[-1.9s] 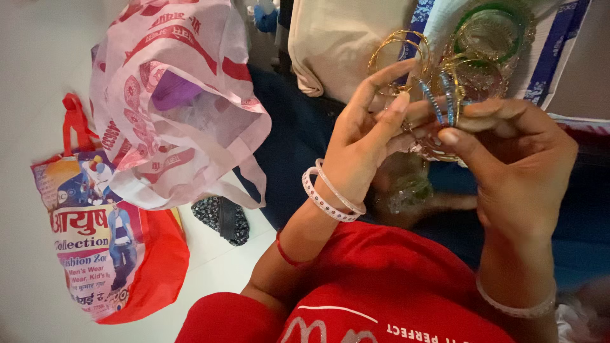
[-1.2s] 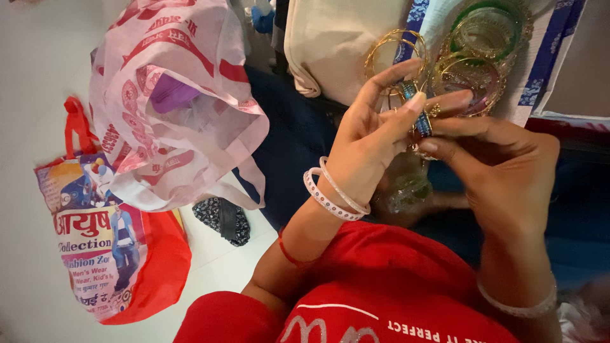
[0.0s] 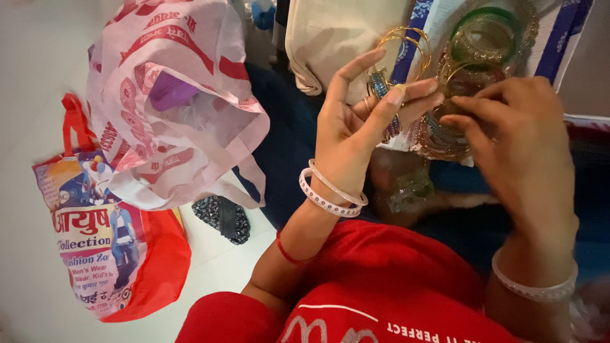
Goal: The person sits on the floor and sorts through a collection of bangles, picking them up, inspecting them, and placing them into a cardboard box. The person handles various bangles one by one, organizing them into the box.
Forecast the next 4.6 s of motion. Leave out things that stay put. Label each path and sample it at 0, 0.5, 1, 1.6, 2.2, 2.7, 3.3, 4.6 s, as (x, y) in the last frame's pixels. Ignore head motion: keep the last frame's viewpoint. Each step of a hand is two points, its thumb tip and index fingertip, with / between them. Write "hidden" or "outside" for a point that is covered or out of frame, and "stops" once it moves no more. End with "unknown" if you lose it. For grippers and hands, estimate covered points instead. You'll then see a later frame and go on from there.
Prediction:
stack of multicoloured bangles: (383, 103) (384, 105) (403, 115) (417, 119) (422, 123) (429, 117) (425, 118) (380, 96)
green-blue and gold bangles: hidden (499, 78) (530, 91) (447, 116) (445, 113) (443, 107) (435, 114) hidden
left hand: (392, 97)/(383, 62) (394, 98)/(386, 58) (409, 105)/(406, 74) (435, 118)/(421, 85) (397, 91)/(416, 77) (400, 90)/(419, 78) (412, 106)/(418, 79) (358, 77)/(389, 73)
right hand: (451, 122)/(461, 98) (535, 85)/(514, 82) (506, 132)/(510, 108) (463, 152)/(492, 142) (474, 131)/(481, 111) (456, 136)/(472, 112) (450, 142)/(456, 116) (450, 148)/(446, 120)

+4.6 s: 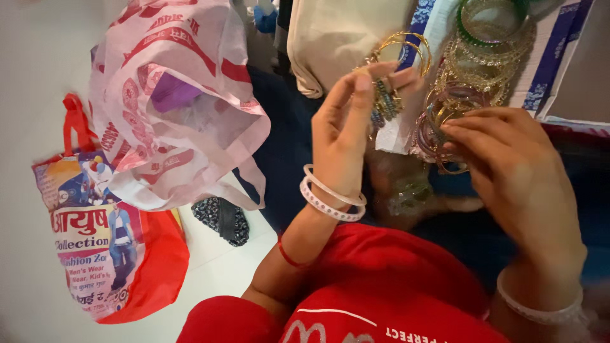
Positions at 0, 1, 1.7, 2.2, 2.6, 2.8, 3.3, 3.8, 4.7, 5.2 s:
stack of multicoloured bangles: (383, 99) (412, 110) (428, 109) (433, 117) (465, 114) (478, 84) (484, 56) (465, 67) (478, 89) (443, 68)
blue and gold bangles: hidden hidden hidden (510, 114) (514, 100) (521, 70) (508, 43) (491, 57) hidden hidden
left hand: (361, 80)/(392, 76) (400, 93)/(427, 90) (414, 90)/(440, 81) (419, 96)/(444, 88) (456, 93)/(469, 76) (468, 61)/(479, 45) (471, 36)/(480, 21) (477, 59)/(472, 16) (485, 64)/(488, 28) (454, 46)/(448, 9)
right hand: (452, 152)/(448, 124) (452, 160)/(462, 135) (453, 168)/(457, 149) (503, 146)/(503, 135) (515, 131)/(519, 112) (528, 102)/(543, 87) (521, 84)/(537, 67) (493, 97)/(520, 72) (474, 137)/(494, 46) (468, 175)/(481, 156)

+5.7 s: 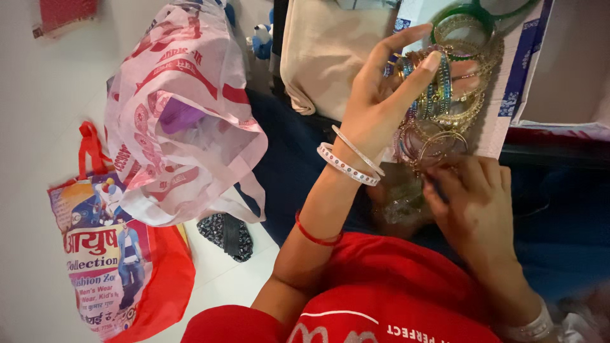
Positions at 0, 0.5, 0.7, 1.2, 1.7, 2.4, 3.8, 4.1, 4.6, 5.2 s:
stack of multicoloured bangles: (424, 86) (431, 72) (430, 85) (439, 96) (440, 102) (444, 97) (359, 71) (361, 73) (362, 76) (421, 104)
pink beaded bangle: hidden (505, 134) (525, 110) (520, 81) (493, 86) (470, 84) hidden hidden hidden hidden
thin gold bangles with charms: (442, 154) (520, 131) (536, 107) (537, 87) (511, 89) (544, 98) (450, 158) (454, 151) (495, 139) (528, 114)
pink beaded bangle: hidden hidden hidden hidden hidden hidden hidden hidden (430, 135) (490, 91)
left hand: (429, 66)/(426, 39) (435, 50)/(437, 22) (434, 64)/(440, 34) (449, 80)/(446, 45) (457, 87)/(450, 57) (461, 97)/(443, 50) (380, 74)/(348, 28) (382, 74)/(351, 28) (385, 80)/(354, 36) (447, 119)/(421, 65)
right hand: (427, 184)/(430, 168) (500, 162)/(508, 151) (509, 145)/(532, 117) (501, 125)/(519, 107) (482, 124)/(500, 114) (498, 116)/(518, 107) (424, 179)/(422, 164) (416, 174)/(417, 167) (458, 150)/(465, 140) (493, 132)/(502, 122)

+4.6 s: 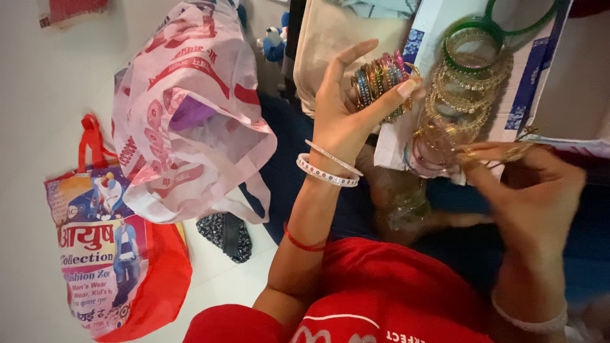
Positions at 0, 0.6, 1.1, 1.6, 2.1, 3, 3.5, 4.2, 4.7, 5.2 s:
stack of multicoloured bangles: (381, 84) (438, 114) (437, 115) (444, 115) (445, 126) (416, 83) outside outside (426, 81) (379, 67)
thin gold bangles with charms: (505, 152) (539, 129) (565, 117) (538, 128) (540, 128) (581, 131) (563, 133) (573, 129) (471, 99) (439, 48)
pink beaded bangle: (440, 145) (502, 106) (528, 88) (470, 106) (467, 117) hidden hidden hidden hidden hidden
left hand: (404, 89)/(375, 45) (464, 131)/(439, 77) (465, 129)/(434, 80) (467, 131)/(436, 80) (451, 110)/(440, 85) (322, 79)/(400, 38) outside outside (464, 99)/(469, 91) (422, 72)/(424, 63)
right hand: (468, 161)/(475, 152) (504, 145)/(513, 136) (523, 126)/(546, 112) (472, 145)/(501, 132) (488, 137)/(498, 120) (520, 135)/(531, 118) (505, 145)/(506, 132) (535, 142)/(529, 123) (477, 143)/(466, 124) (467, 169)/(474, 154)

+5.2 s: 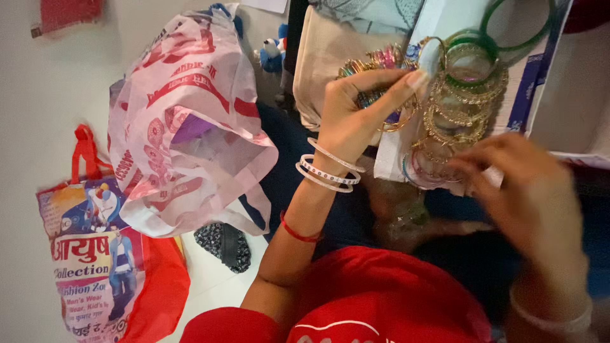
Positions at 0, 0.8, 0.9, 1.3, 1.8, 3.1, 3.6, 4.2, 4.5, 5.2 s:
stack of multicoloured bangles: (372, 76) (345, 81) (342, 79) (339, 78) (346, 82) (335, 96) (326, 101) (338, 104) (351, 108) (379, 125)
thin gold bangles with charms: (431, 59) (394, 57) (391, 58) (385, 57) (392, 60) (370, 78) (363, 83) (373, 85) (387, 90) (431, 112)
pink and blue beaded bangle: (427, 168) (427, 168) (427, 168) (427, 168) (429, 162) (516, 42) (522, 61) (530, 83) (533, 94) (452, 126)
left hand: (415, 82)/(417, 73) (385, 83)/(387, 74) (380, 82)/(381, 73) (375, 83)/(378, 76) (382, 86)/(385, 77) (365, 100)/(369, 94) (361, 104)/(365, 95) (371, 107)/(374, 99) (389, 113)/(389, 104) (434, 140)/(432, 129)
right hand: (459, 177)/(465, 162) (479, 164)/(488, 159) (495, 152)/(507, 149) (470, 126)/(481, 118) (449, 196)/(438, 173) (516, 83)/(526, 79) (446, 67)/(462, 56) (554, 74)/(556, 64) (519, 113)/(530, 100) (449, 157)/(458, 129)

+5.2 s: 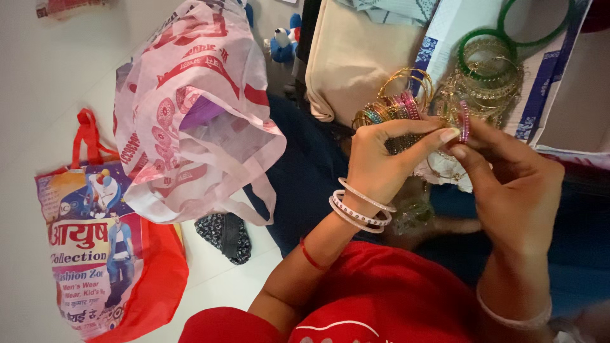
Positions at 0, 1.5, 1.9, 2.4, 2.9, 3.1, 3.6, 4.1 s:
stack of multicoloured bangles: (389, 119) (337, 107) (329, 105) (327, 105) (322, 106) (327, 108) stops
thin gold bangles with charms: (444, 107) (373, 84) (364, 81) (361, 82) (355, 81) (362, 83) stops
pink and blue beaded bangle: (464, 122) (382, 83) (374, 81) (370, 80) (364, 80) (371, 82) stops
ornate gold bangles: (481, 95) (481, 95) (481, 95) (481, 95) (481, 95) (477, 95) (509, 62) (500, 78)
small green bangle: (487, 55) (487, 55) (487, 55) (487, 55) (487, 55) (487, 55) (513, 36) (502, 31)
left hand: (446, 135)/(443, 124) (385, 116)/(379, 110) (376, 114)/(370, 106) (374, 112)/(369, 106) (369, 111)/(366, 106) (375, 113)/(369, 107) (375, 114)/(371, 109) (379, 113)/(376, 108)
right hand: (459, 154)/(470, 125) (464, 148)/(478, 131) (544, 133)/(537, 119) (453, 139)/(475, 117) (471, 129)/(485, 123) (451, 126)/(476, 107) (534, 104)/(535, 89) (509, 99)/(520, 101)

